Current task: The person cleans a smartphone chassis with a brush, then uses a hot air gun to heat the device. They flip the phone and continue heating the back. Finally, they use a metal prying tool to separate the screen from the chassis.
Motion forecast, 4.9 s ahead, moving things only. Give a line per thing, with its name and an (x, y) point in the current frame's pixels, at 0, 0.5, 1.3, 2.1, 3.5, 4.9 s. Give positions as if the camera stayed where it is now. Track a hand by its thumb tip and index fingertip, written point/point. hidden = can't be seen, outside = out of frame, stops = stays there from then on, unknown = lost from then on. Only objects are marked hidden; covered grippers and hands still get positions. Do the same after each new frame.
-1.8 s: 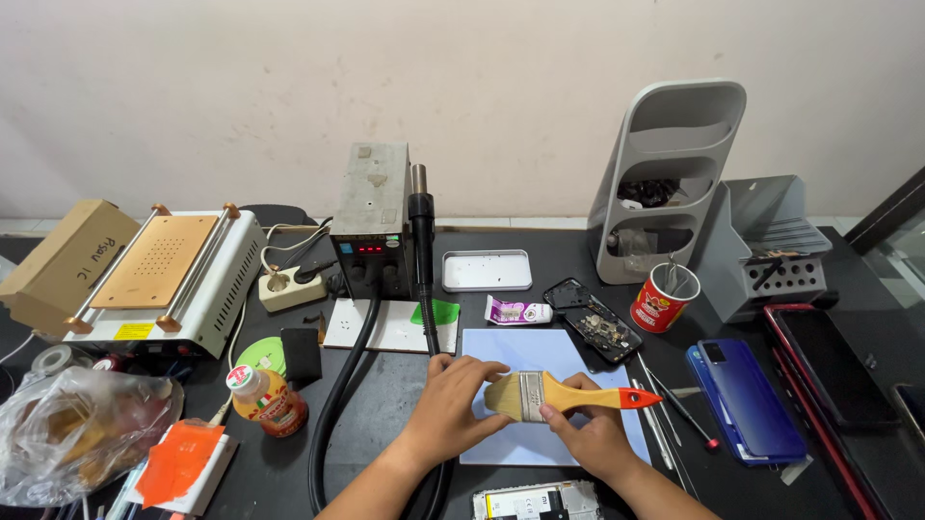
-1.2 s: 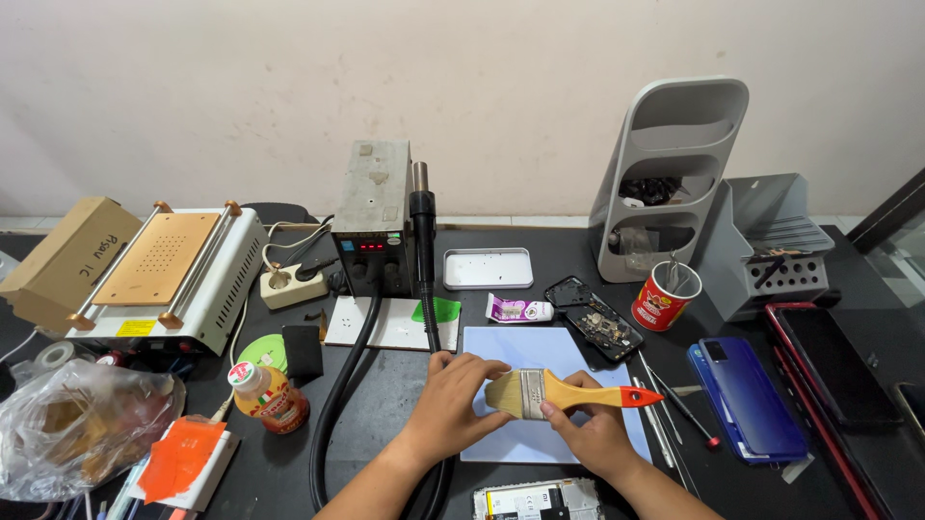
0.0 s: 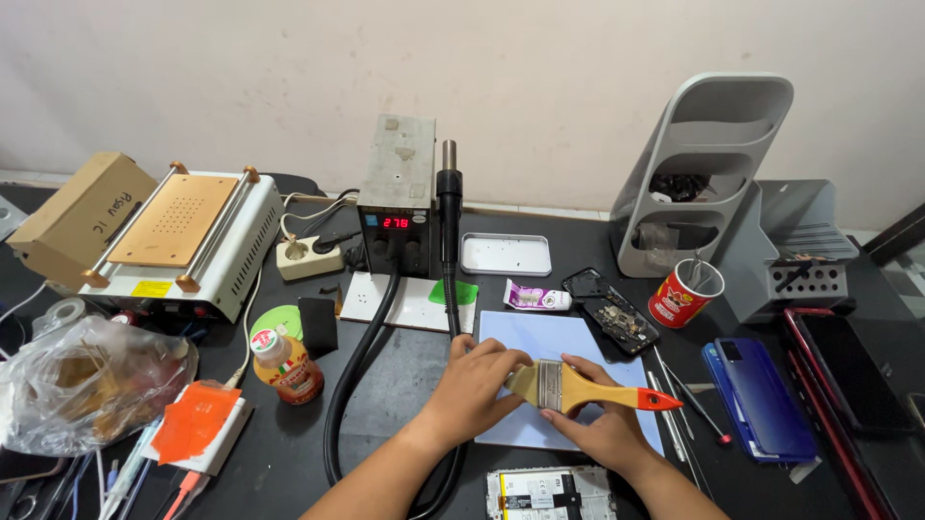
wooden paintbrush with red tip: (578, 389) (584, 391) (583, 398) (594, 376) (587, 337) (590, 350)
left hand: (521, 397)/(526, 366) (522, 397)/(524, 369) (513, 395)/(518, 381) (533, 424)/(534, 361) (498, 357)/(490, 341) (495, 357)/(489, 344)
right hand: (546, 417)/(563, 357) (549, 416)/(568, 359) (548, 426)/(563, 365) (577, 392)/(577, 369) (574, 356)/(567, 340) (573, 351)/(577, 340)

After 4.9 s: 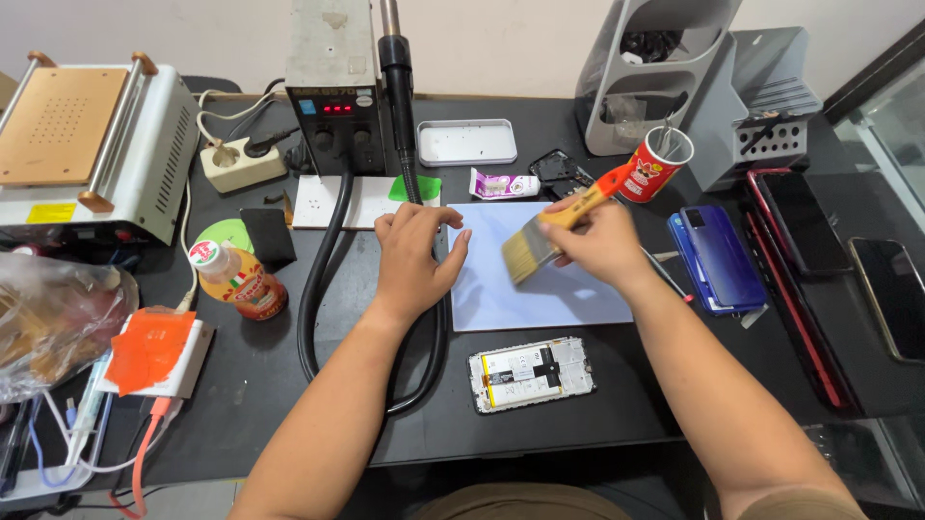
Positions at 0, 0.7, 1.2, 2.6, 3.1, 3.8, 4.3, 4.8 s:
wooden paintbrush with red tip: (561, 222) (497, 192) (519, 195) (511, 207) (522, 209) (536, 209) (490, 197) (542, 192)
left hand: (465, 237)/(458, 223) (451, 231)/(459, 220) (452, 228)/(460, 220) (462, 232)/(461, 224) (490, 269)/(470, 218) (475, 242)/(471, 242) (457, 225)/(455, 217) (495, 266)/(470, 203)
right hand: (544, 225)/(547, 214) (482, 201)/(480, 190) (507, 202)/(511, 196) (496, 218)/(497, 201) (508, 216)/(509, 202) (525, 224)/(529, 215) (473, 215)/(479, 202) (528, 187)/(529, 173)

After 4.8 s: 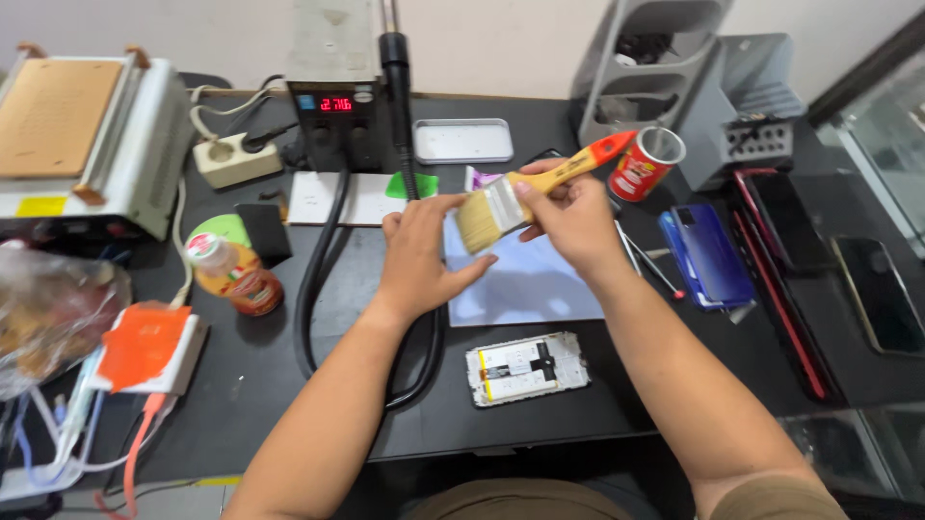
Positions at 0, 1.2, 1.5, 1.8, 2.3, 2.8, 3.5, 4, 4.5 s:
wooden paintbrush with red tip: (535, 189) (533, 247) (513, 250) (515, 240) (516, 248) (694, 236) (717, 253) stops
left hand: (489, 262)/(464, 200) (497, 284)/(472, 196) (487, 277)/(483, 224) (481, 265)/(476, 218) (476, 263)/(483, 216) (476, 245)/(464, 207) (477, 247)/(469, 215) (479, 252)/(472, 218) (488, 260)/(482, 225)
right hand: (521, 184)/(522, 171) (535, 255)/(522, 227) (541, 246)/(532, 229) (612, 214)/(629, 217) (547, 262)/(551, 242) (725, 273)/(733, 263) (722, 281)/(740, 277) (557, 401)/(542, 333) (554, 397)/(534, 331)

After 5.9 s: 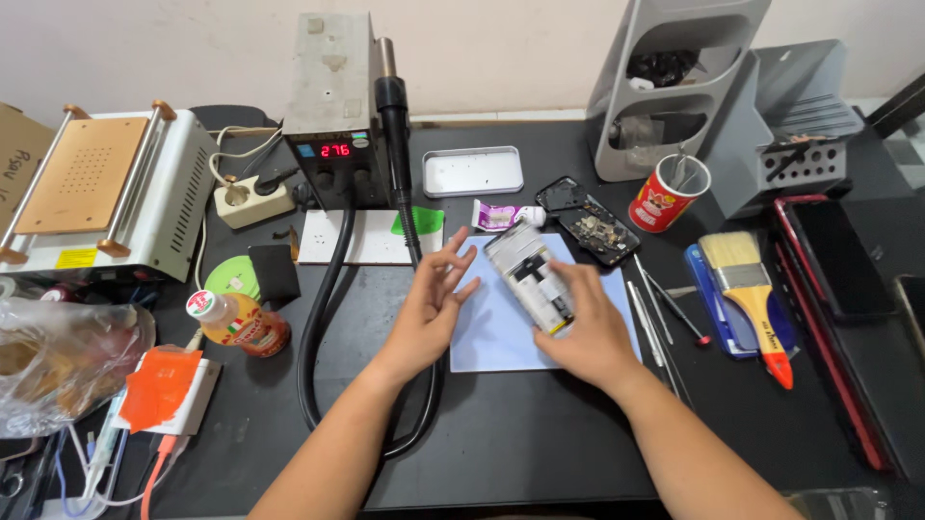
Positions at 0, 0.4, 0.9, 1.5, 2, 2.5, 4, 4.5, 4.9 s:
smartphone with exposed battery and cracked screen: (532, 279) (526, 291) (520, 295) (523, 300) stops
black hot air gun with hose: (393, 116) (393, 116) (393, 116) (405, 124) (416, 61) (380, 135) (521, 201) (508, 212) (507, 203)
left hand: (456, 298)/(466, 264) (434, 313)/(424, 260) (401, 213)/(383, 173) (416, 172)/(417, 147) (420, 131)/(426, 103) (343, 189)/(378, 164) (246, 370)/(222, 344) (459, 268)/(428, 231) (460, 260)/(438, 235)
right hand: (539, 333)/(554, 267) (540, 340)/(539, 278) (537, 341)/(534, 279) (537, 341)/(533, 283) (532, 341)/(528, 291) (532, 339)/(530, 284) (500, 227)/(492, 191) (492, 233)/(478, 198) (500, 223)/(485, 188)

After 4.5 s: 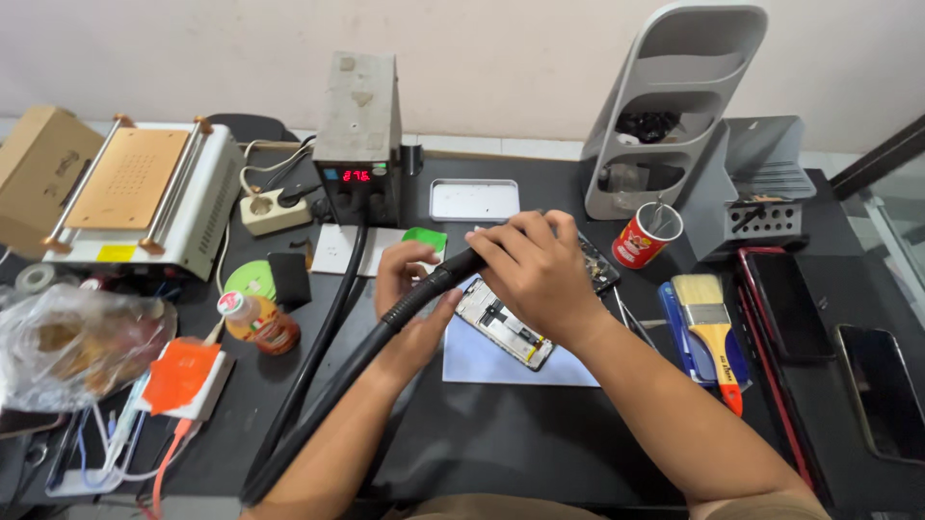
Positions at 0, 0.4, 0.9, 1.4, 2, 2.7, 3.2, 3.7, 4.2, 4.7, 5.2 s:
smartphone with exposed battery and cracked screen: (504, 324) (504, 324) (504, 324) (498, 319) (519, 302) (498, 324) stops
black hot air gun with hose: (499, 248) (498, 238) (445, 236) (421, 280) (425, 303) (428, 309) (433, 324) (414, 317) (490, 277) (471, 277) (495, 291)
left hand: (453, 292)/(428, 258) (454, 285)/(436, 263) (440, 268)/(435, 250) (408, 290)/(408, 310) (409, 310)/(413, 331) (419, 280)/(420, 312) (428, 302)/(428, 329) (408, 280)/(406, 307) (510, 229)/(495, 266) (487, 240)/(469, 274) (517, 254)/(500, 288)
right hand: (484, 265)/(473, 235) (491, 256)/(481, 227) (489, 293)/(501, 262) (511, 358)/(517, 317) (549, 302)/(545, 290) (516, 355)/(513, 300) (522, 353)/(529, 284) outside/(410, 513) (411, 508)/(429, 490) (490, 392)/(486, 349) (570, 290)/(576, 282)

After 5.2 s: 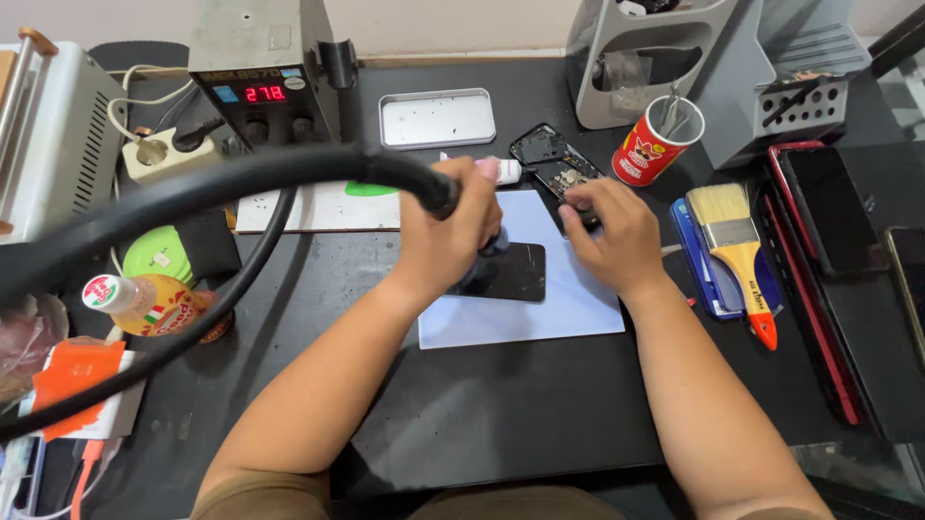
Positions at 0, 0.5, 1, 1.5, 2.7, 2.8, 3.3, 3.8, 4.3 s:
black hot air gun with hose: (468, 220) (479, 221) (390, 182) (442, 214) (466, 224) (455, 221) (410, 221) (406, 184) (485, 220)
left hand: (494, 166)/(475, 215) (524, 187)/(499, 228) (413, 110)/(392, 162) (464, 137)/(450, 186) (516, 184)/(487, 227) (508, 175)/(479, 220) (447, 177)/(426, 212) (432, 135)/(422, 173) (515, 178)/(503, 210)
right hand: (564, 211)/(571, 199) (603, 179)/(600, 174) (604, 179)/(599, 174) (601, 179)/(596, 175) (615, 174)/(607, 170) stops

